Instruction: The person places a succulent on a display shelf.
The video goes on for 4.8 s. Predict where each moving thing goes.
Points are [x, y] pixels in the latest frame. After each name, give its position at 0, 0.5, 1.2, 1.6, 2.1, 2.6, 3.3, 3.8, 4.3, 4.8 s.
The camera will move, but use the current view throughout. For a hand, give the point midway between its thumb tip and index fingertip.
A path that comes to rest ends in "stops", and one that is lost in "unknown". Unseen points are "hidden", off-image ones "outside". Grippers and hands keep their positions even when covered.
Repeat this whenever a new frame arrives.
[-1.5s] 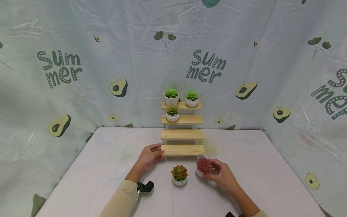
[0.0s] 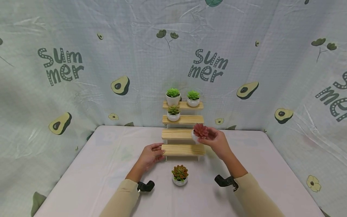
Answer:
red succulent in white pot: [200, 133] [197, 123] [196, 116] [195, 114] stops
right hand: [198, 133] [195, 124] [194, 116] [193, 114] [191, 114] [192, 114] [195, 136] [183, 165] [179, 175] [176, 175]

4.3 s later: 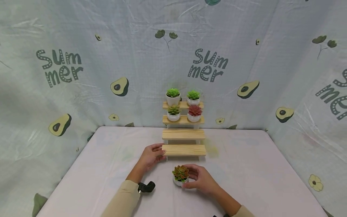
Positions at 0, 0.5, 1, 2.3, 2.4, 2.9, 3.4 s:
orange-green succulent in white pot: [181, 175] [180, 175] [179, 166] [177, 144] [177, 143] [175, 137] [174, 132]
right hand: [180, 175] [177, 175] [176, 167] [175, 145] [174, 144] [173, 138] [172, 134]

